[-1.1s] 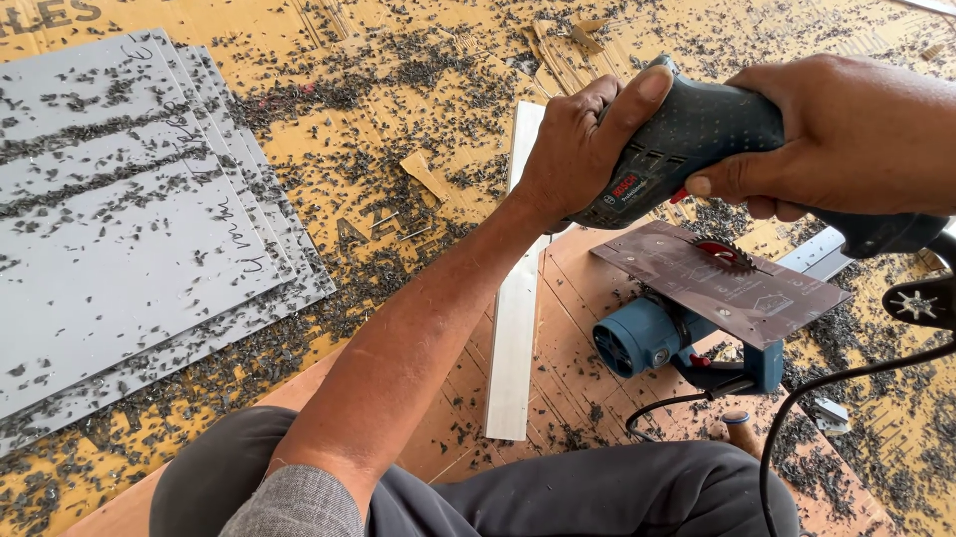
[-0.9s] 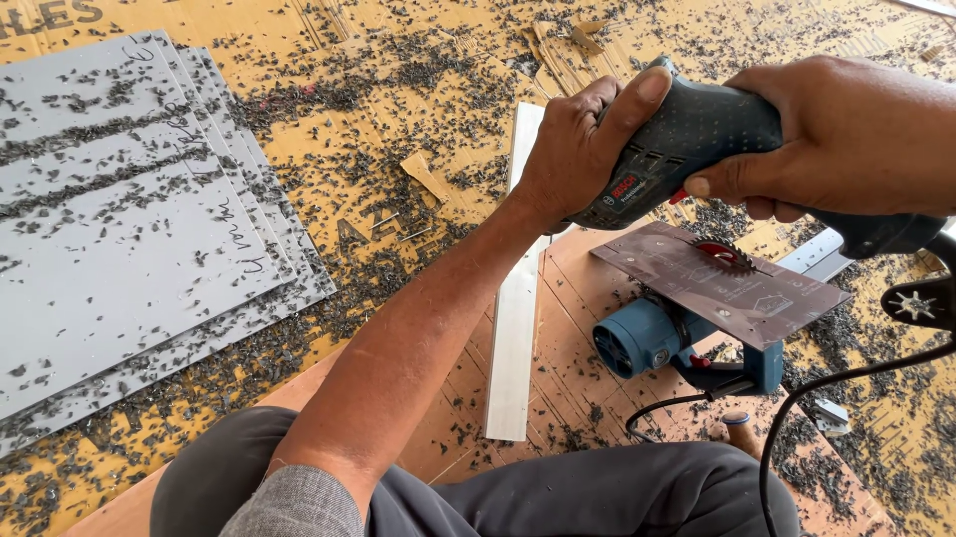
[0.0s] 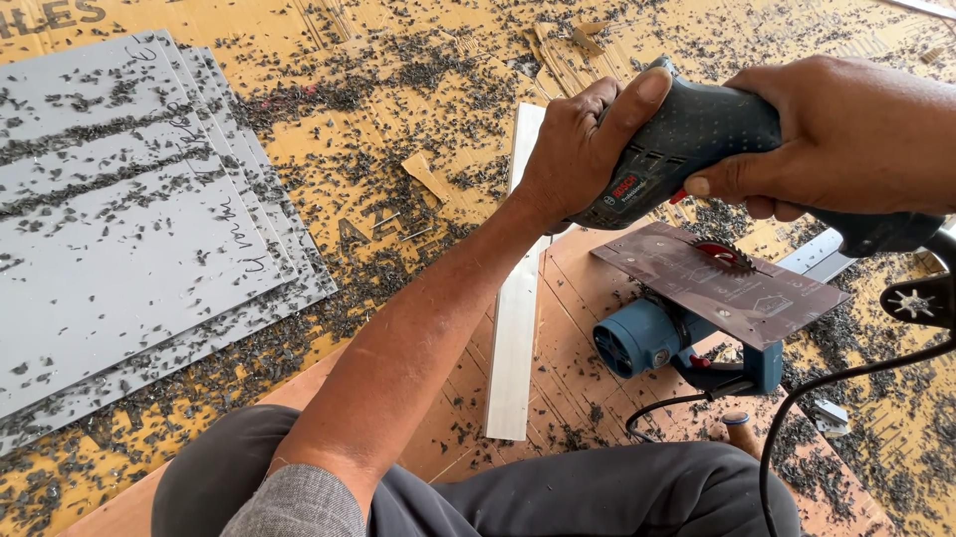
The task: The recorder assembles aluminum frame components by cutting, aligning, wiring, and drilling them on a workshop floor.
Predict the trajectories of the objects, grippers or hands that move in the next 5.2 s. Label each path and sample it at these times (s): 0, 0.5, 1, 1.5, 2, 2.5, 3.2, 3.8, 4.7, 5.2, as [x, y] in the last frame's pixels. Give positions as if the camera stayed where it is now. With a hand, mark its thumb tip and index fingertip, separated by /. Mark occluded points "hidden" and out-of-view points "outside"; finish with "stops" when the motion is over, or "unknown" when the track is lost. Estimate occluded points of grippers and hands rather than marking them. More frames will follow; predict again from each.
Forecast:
dark teal electric drill: [702, 142] [723, 192] [940, 208] [762, 349] [703, 327] [717, 331] [734, 329] stops
small metal screw: hidden hidden hidden hidden hidden hidden [470, 251] [419, 191] [441, 197] [438, 199]
left hand: [647, 89]/[634, 135] [677, 143]/[642, 167] [611, 88]/[573, 88] [476, 256]/[468, 239] [472, 258]/[467, 252] [471, 258]/[465, 255] [477, 259]/[469, 256] [434, 186]/[420, 186] [452, 202]/[443, 191] [449, 202]/[443, 194]
right hand: [692, 195]/[739, 165] [715, 238]/[734, 191] outside [799, 455]/[739, 405] [747, 435]/[707, 405] [753, 431]/[715, 405] [764, 432]/[708, 389] [766, 428]/[690, 380] stops

